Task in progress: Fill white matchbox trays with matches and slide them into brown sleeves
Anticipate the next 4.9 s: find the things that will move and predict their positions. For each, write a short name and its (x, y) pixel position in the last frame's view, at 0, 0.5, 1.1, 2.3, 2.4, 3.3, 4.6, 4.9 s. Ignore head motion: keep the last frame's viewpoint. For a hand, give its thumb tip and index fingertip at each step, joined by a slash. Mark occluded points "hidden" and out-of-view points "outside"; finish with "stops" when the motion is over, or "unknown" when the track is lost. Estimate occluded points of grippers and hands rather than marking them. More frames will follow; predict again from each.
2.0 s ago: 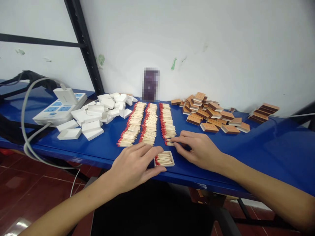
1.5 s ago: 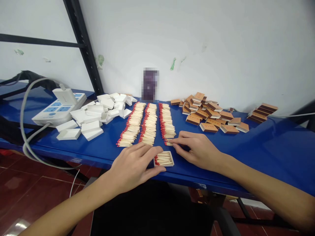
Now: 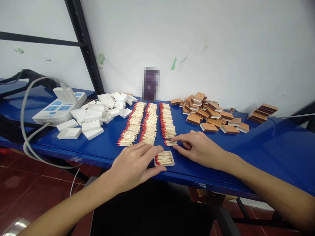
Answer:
brown matchbox sleeve: (209, 127) (209, 127) (209, 127) (209, 127) (209, 127) (209, 127) (190, 166) (188, 160)
small bunch of red-tipped matches: (170, 143) (172, 148) (177, 151) (174, 145) (170, 150) (165, 156) hidden hidden
left hand: (165, 168)/(161, 151) (165, 168)/(161, 152) (165, 168)/(162, 152) (165, 168)/(162, 152) (166, 168)/(162, 151) (165, 169)/(160, 159) (162, 166)/(163, 158) (163, 166)/(164, 155)
right hand: (174, 145)/(170, 143) (173, 149)/(177, 151) (178, 152)/(182, 154) (177, 148)/(180, 150) (174, 154)/(178, 156) (168, 157)/(169, 160) (188, 173)/(175, 161) (180, 168)/(173, 152)

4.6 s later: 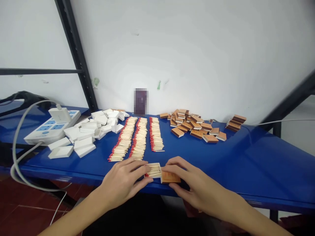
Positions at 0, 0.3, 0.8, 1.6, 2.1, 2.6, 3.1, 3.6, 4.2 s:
brown matchbox sleeve: (170, 176) (168, 171) (161, 176) (155, 174) (249, 113) (240, 122) (239, 122) (238, 119) (235, 119)
left hand: (150, 179)/(152, 171) (151, 179)/(153, 168) (151, 184)/(154, 167) (145, 179)/(143, 184) (149, 181)/(143, 182) (148, 183)/(143, 183) (147, 182)/(142, 185) (129, 162)/(126, 168) (86, 151)/(78, 146)
right hand: (174, 184)/(162, 173) (167, 179)/(160, 164) (161, 184)/(155, 172) (157, 185)/(148, 175) (246, 116)/(246, 115) (233, 124)/(232, 122) (233, 125)/(233, 122) (233, 121)/(234, 118) (179, 141)/(172, 143)

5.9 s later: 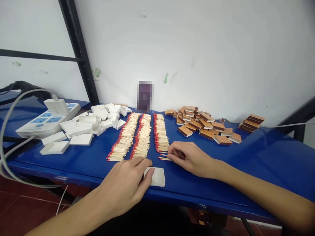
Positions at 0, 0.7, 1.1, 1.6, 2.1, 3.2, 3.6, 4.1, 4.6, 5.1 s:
left hand: (151, 168)/(152, 172) (152, 186)/(152, 169) (153, 187)/(151, 171) stops
right hand: (169, 156)/(172, 159) (171, 154)/(169, 157) (172, 156)/(171, 159) (168, 157)/(169, 160) (169, 151)/(168, 153) (170, 154)/(165, 155) (174, 153)/(165, 157) (169, 155)/(170, 158) stops

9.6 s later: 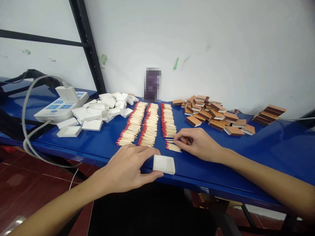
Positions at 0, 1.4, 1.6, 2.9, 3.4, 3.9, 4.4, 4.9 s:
bunch of red-tipped matches: (173, 147) (172, 148) (171, 147) (176, 147) (165, 162) (162, 165) stops
red-tipped match: hidden hidden hidden hidden hidden (174, 148) (175, 148) (163, 159)
right hand: (175, 142)/(176, 145) (174, 151)/(170, 150) (173, 148)/(170, 149) (175, 148)/(182, 150) (166, 166)/(170, 166) (176, 149)/(176, 145) (181, 151)/(185, 152) (171, 161)/(173, 163)

